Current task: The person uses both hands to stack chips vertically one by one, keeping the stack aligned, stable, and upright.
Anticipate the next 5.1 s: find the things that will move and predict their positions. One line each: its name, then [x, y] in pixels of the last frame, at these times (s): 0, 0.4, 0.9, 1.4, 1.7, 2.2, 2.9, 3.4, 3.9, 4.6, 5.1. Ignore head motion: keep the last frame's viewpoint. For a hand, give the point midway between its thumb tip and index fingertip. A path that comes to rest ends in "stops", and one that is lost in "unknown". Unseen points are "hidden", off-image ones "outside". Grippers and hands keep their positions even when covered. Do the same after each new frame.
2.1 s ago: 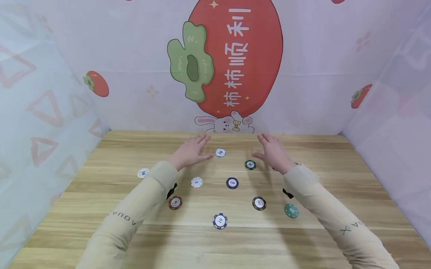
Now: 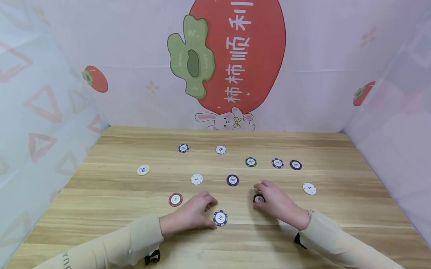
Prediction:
black 100 poker chip: [259, 200] [259, 200] [260, 200] [258, 203] [254, 205] [241, 214] [230, 218] [226, 219] stops
left hand: [213, 217] [214, 219] [218, 221] [221, 222] stops
right hand: [251, 197] [254, 203] [255, 202] [254, 201] [251, 202] [240, 209] [231, 213] [227, 215] [226, 216] [247, 210] [265, 209]

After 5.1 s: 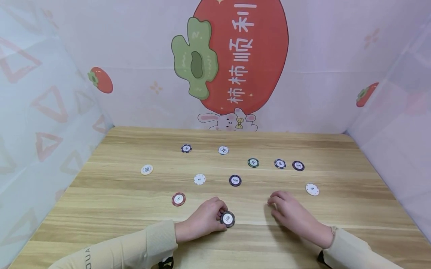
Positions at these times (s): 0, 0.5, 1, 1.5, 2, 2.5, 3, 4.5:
teal poker chip: [295, 208] [295, 208] [294, 209] [294, 206] [292, 205] [288, 207] [276, 207] [245, 213]
right hand: [267, 209] [282, 209] [288, 210] [288, 207] [285, 207] [279, 207] [272, 205] [245, 210]

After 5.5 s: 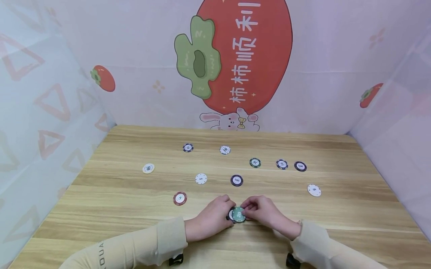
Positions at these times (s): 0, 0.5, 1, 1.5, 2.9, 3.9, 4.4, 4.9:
right hand: [238, 212] [236, 211] [235, 212] [234, 212] [279, 197] [305, 193] stops

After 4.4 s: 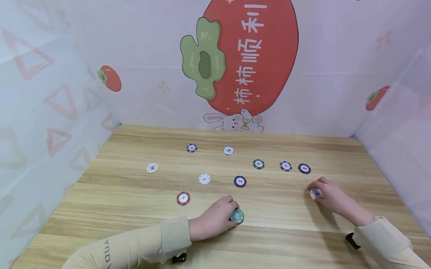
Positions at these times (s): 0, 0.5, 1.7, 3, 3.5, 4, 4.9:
white 5 poker chip: [317, 194] [315, 198] [294, 203] [271, 208] [261, 208] [254, 209] [241, 215]
right hand: [310, 196] [309, 198] [287, 205] [268, 204] [260, 203] [253, 206] [242, 212]

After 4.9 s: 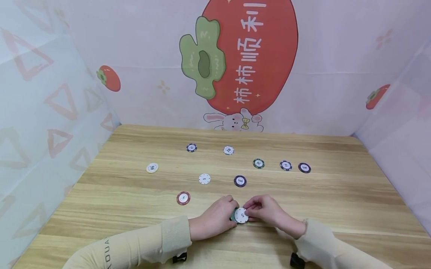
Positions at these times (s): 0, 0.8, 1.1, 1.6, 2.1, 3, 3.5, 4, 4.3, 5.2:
green-edged 20 poker chip: [259, 163] [259, 163] [259, 163] [259, 163] [259, 163] [259, 163] [259, 163] [258, 166] [259, 169] [260, 180]
right hand: [242, 212] [238, 212] [237, 212] [238, 208] [246, 189] [247, 169] [251, 165] [254, 166] [254, 169] [257, 178]

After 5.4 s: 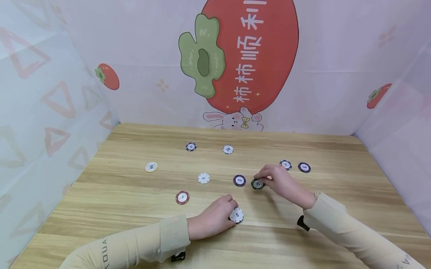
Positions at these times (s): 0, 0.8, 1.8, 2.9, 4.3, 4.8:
green-edged 20 poker chip: [258, 183] [249, 201] [240, 215] [238, 214] stops
right hand: [255, 180] [246, 197] [241, 210] [237, 211] [268, 170] [277, 165]

